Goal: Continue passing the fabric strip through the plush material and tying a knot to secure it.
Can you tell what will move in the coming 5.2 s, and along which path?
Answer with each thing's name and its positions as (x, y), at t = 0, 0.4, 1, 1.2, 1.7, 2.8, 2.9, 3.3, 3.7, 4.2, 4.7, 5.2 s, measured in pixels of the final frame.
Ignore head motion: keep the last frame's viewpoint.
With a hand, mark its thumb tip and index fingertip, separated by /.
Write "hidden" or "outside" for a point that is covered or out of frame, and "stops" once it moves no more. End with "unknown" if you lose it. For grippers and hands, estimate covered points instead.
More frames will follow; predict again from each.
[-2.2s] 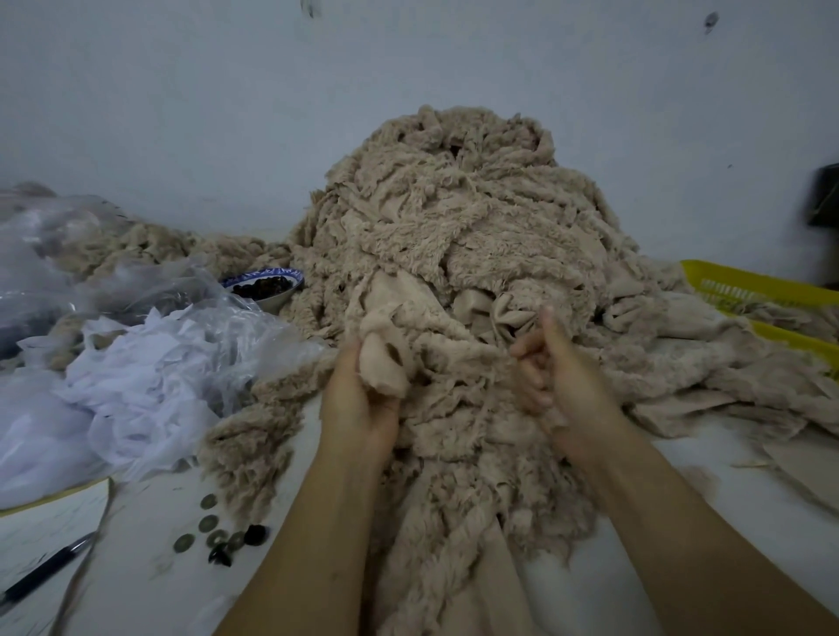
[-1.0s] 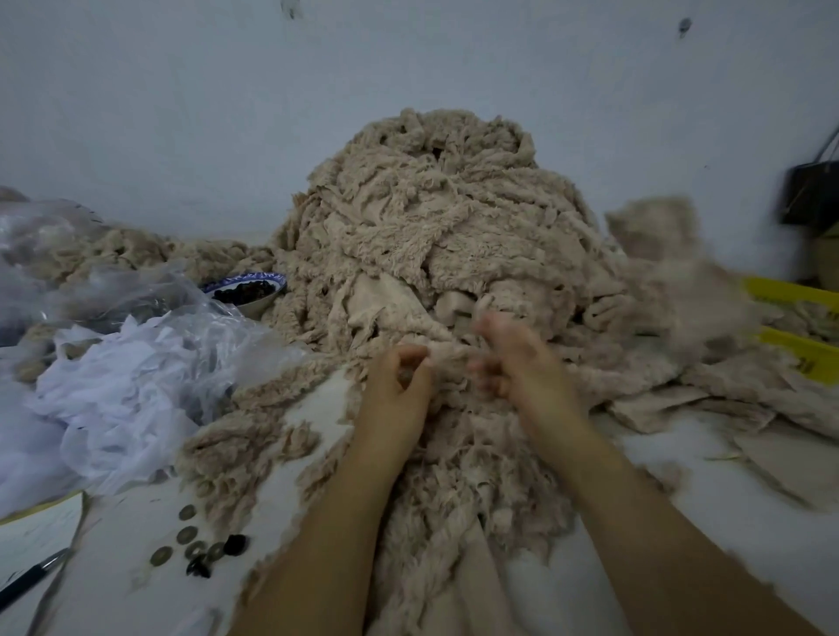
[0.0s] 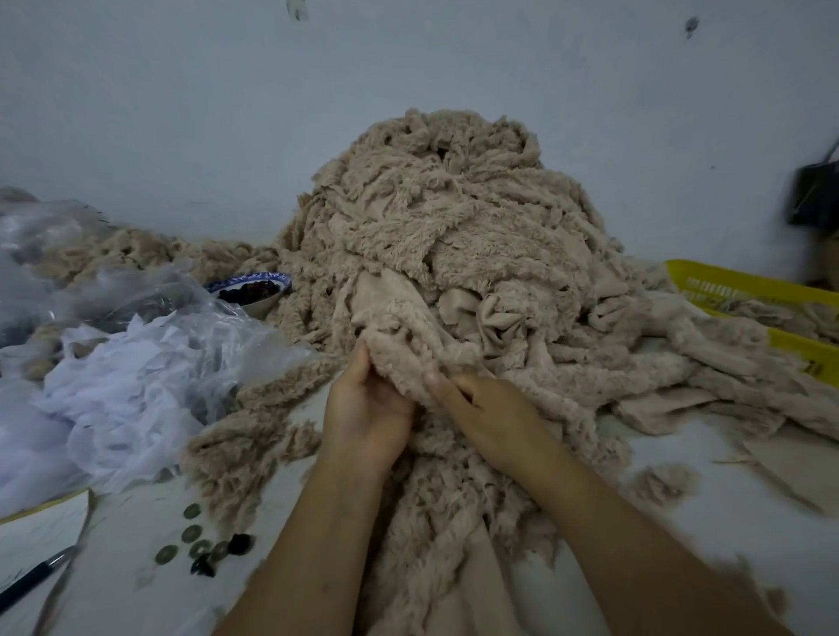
beige plush fabric sheet: (443, 485) (456, 497) (445, 486) (448, 486) (451, 475) (446, 488) (447, 489) (446, 489) (446, 489) (447, 488) (446, 486) (452, 496)
beige plush cut piece: (406, 361) (469, 386) (429, 367) (429, 362) (534, 346) (441, 342) (441, 360) (416, 337) (437, 343) (432, 372) (423, 360) (435, 360)
left hand: (370, 340)/(402, 326) (491, 364)/(490, 397) (389, 332)/(401, 328) (364, 334)/(382, 340) (339, 341)/(342, 370) (424, 326)/(459, 343) (406, 324)/(442, 343) (391, 323)/(427, 347) (379, 321)/(420, 338) (391, 338)/(412, 340) (358, 329)/(381, 324) (464, 379)/(472, 374)
right hand: (430, 372)/(456, 422) (472, 391)/(458, 398) (451, 358)/(444, 374) (473, 337)/(458, 359) (582, 312)/(565, 310) (465, 347)/(461, 360) (489, 340)/(472, 356) (448, 376)/(441, 366) (470, 337)/(445, 371) (464, 350)/(444, 364) (474, 338)/(454, 343) (449, 347)/(450, 336)

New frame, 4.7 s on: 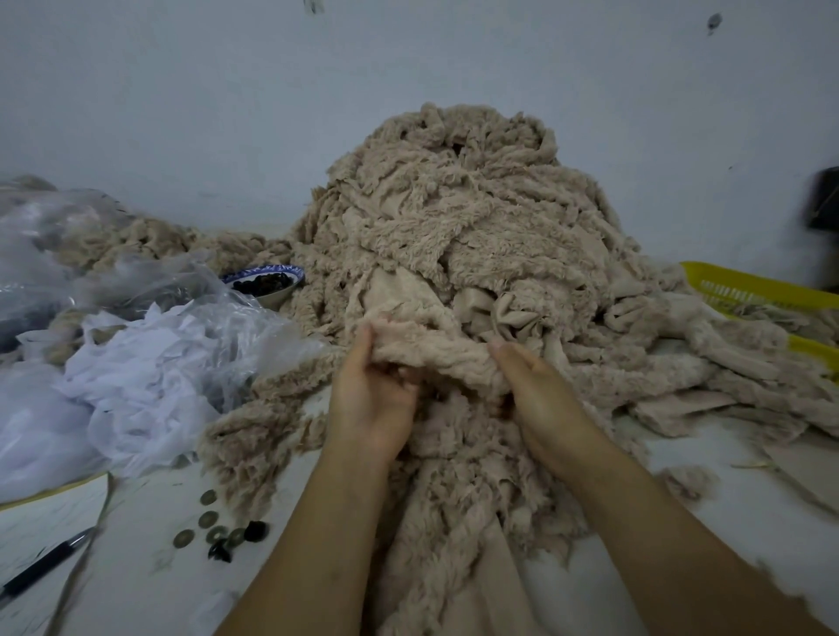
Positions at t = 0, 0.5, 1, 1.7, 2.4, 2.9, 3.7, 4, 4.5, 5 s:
beige plush fabric sheet: (461, 479) (469, 488) (467, 475) (464, 472) (464, 487) (465, 473) (471, 497) (472, 484) (463, 478) (469, 478)
beige plush cut piece: (439, 354) (451, 354) (515, 345) (713, 332) hidden hidden hidden hidden hidden hidden
beige plush cut piece: hidden hidden hidden hidden hidden (491, 375) (490, 366) (461, 353) (432, 353) (469, 360)
left hand: (375, 321)/(397, 317) (479, 374)/(487, 369) (452, 343)/(473, 363) (436, 377)/(444, 390) (475, 356)/(491, 390) (442, 337)/(473, 362) (510, 371)/(524, 410) (487, 379)/(506, 384) (394, 328)/(427, 318) (468, 359)/(482, 360)
right hand: (490, 333)/(469, 338) (467, 341)/(467, 330) (532, 315)/(506, 316) (477, 373)/(475, 384) (476, 336)/(444, 368) (507, 335)/(522, 364) (503, 348)/(476, 381) (463, 356)/(454, 344) (501, 346)/(484, 356) (478, 342)/(492, 381)

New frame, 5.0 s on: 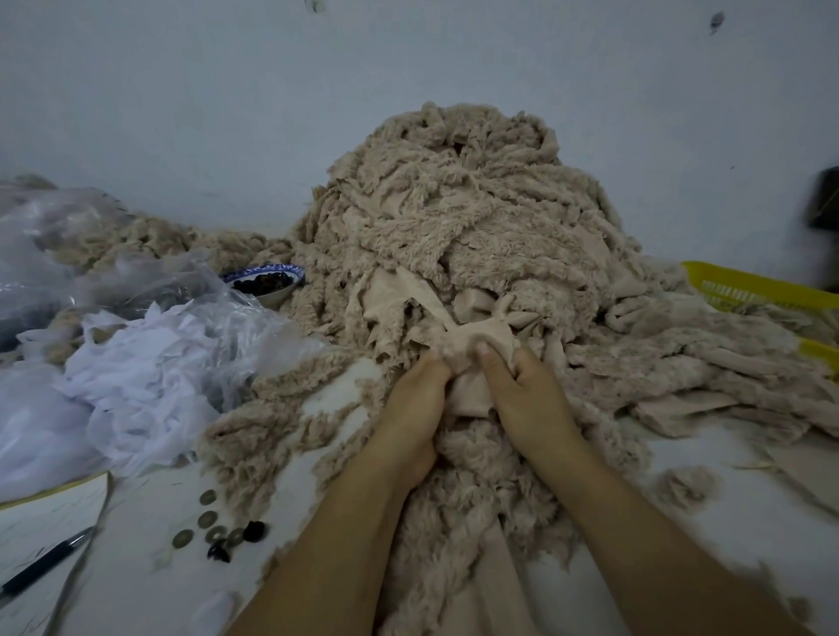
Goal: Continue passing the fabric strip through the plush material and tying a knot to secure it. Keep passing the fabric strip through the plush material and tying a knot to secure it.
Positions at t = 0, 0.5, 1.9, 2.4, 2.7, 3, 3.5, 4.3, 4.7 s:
beige plush cut piece: (469, 361) (459, 359) (420, 370) (402, 365) (455, 364) (480, 368) (471, 386) (482, 416) (425, 362)
left hand: (469, 359)/(483, 361) (417, 330)/(451, 335) (351, 321)/(396, 312) (359, 322)/(399, 315) (413, 348)/(424, 369) (434, 328)/(431, 343) (453, 333)/(471, 351) (466, 362)/(437, 402) (373, 317)/(416, 319)
right hand: (478, 342)/(493, 382) (510, 316)/(469, 324) (501, 336)/(489, 340) (419, 416)/(430, 398) (489, 344)/(463, 355) (515, 336)/(494, 359) (509, 315)/(465, 335) (536, 313)/(514, 342) (507, 328)/(500, 321)

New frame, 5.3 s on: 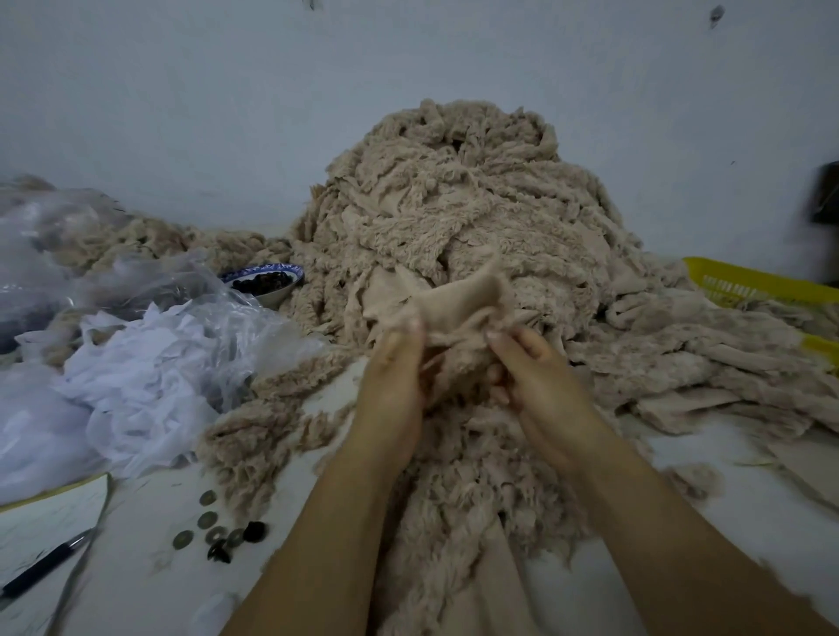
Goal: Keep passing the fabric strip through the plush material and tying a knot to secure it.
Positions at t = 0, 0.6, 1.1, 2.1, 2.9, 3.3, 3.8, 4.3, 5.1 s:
beige plush fabric sheet: (461, 479) (471, 488) (470, 465) (444, 457) (465, 439) (461, 443) (472, 435) (459, 468) (440, 510)
beige plush cut piece: (452, 321) (488, 396) (726, 288) hidden hidden hidden hidden hidden hidden
left hand: (415, 315)/(450, 321) (410, 346)/(444, 325) (411, 360)/(428, 351) (341, 346)/(346, 345) (355, 343)/(351, 373) (321, 326)/(361, 305) (418, 328)/(424, 350) (468, 469)/(433, 470) (399, 316)/(405, 329)
right hand: (486, 330)/(476, 334) (484, 381)/(448, 367) (527, 329)/(509, 337) (431, 428)/(437, 411) (536, 317)/(522, 359) (491, 339)/(499, 381) (526, 336)/(527, 349) (498, 366)/(493, 357) (399, 457)/(412, 471)

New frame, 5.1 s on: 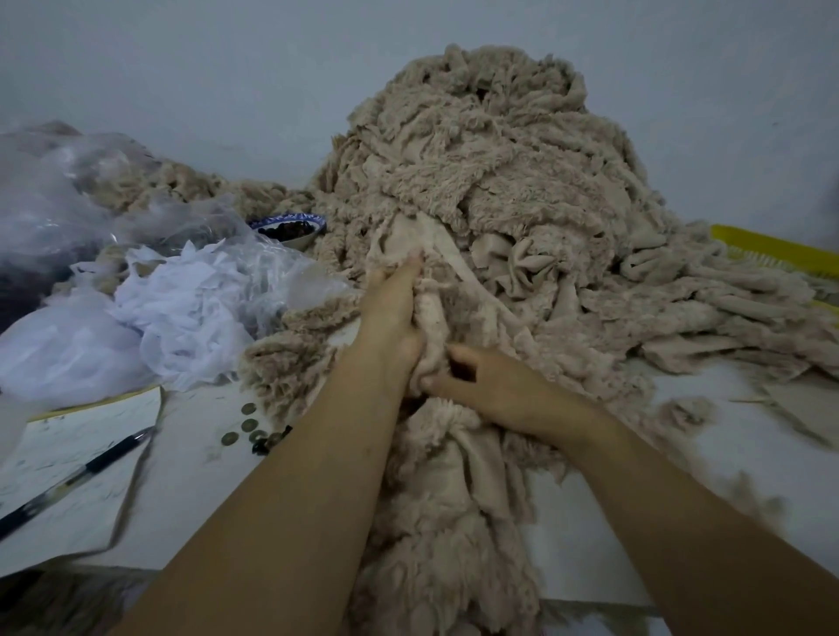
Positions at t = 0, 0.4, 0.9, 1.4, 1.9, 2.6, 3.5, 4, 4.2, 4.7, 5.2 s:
beige plush fabric sheet: (452, 426) (483, 416) (478, 397) (487, 394) (476, 351) (509, 416) (449, 371) (419, 305) (449, 342) (437, 349) (474, 304)
left hand: (420, 254)/(424, 270) (516, 337)/(503, 355) (374, 307)/(374, 291) (468, 320)/(472, 327) (406, 264)/(434, 272) (508, 236)/(509, 253) (415, 247)/(418, 272) (490, 326)/(464, 358) (438, 288)/(451, 318) (400, 251)/(408, 259) (481, 292)/(474, 306)
right hand: (418, 374)/(429, 390) (554, 277)/(526, 277) (568, 266)/(551, 300) (529, 284)/(503, 297) (534, 279)/(510, 295) (532, 304)/(511, 334) (477, 316)/(476, 363) (440, 246)/(437, 265) (449, 224)/(433, 240) (444, 298)/(449, 337) (524, 245)/(486, 276)

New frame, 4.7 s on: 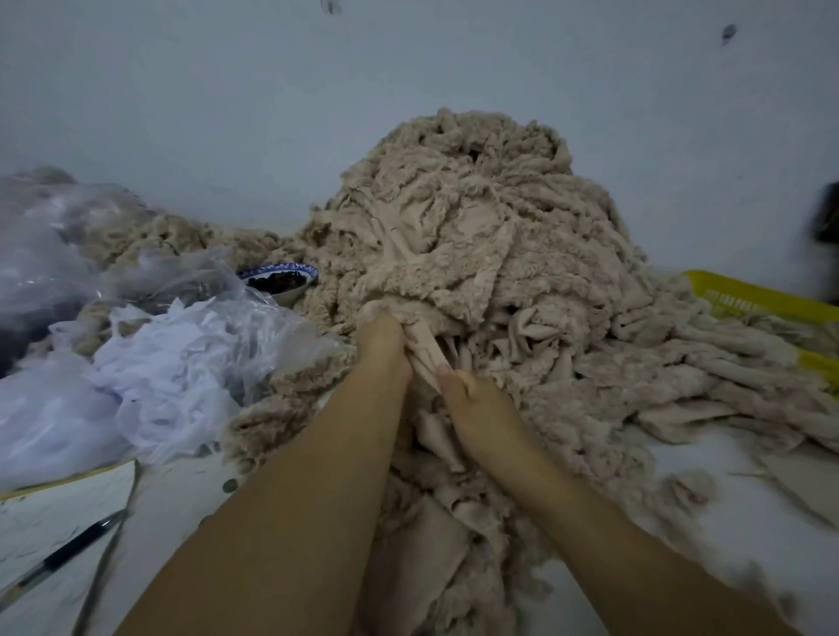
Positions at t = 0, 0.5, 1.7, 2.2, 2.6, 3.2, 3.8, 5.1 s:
beige plush fabric sheet: (433, 413) (470, 370) (455, 392) (460, 377) (460, 410) (455, 398) (472, 393) (444, 421)
left hand: (394, 310)/(402, 316) (478, 361)/(471, 371) (384, 333)/(416, 353) (324, 297)/(378, 279) (368, 338)/(418, 317) (361, 337)/(383, 324) (464, 345)/(473, 367) (356, 333)/(387, 330)
right hand: (440, 363)/(446, 406) (519, 311)/(481, 339) (520, 363)/(502, 384) (565, 341)/(560, 374) (503, 355)/(503, 377) (532, 337)/(523, 369) (493, 348)/(488, 377) (537, 331)/(522, 360)

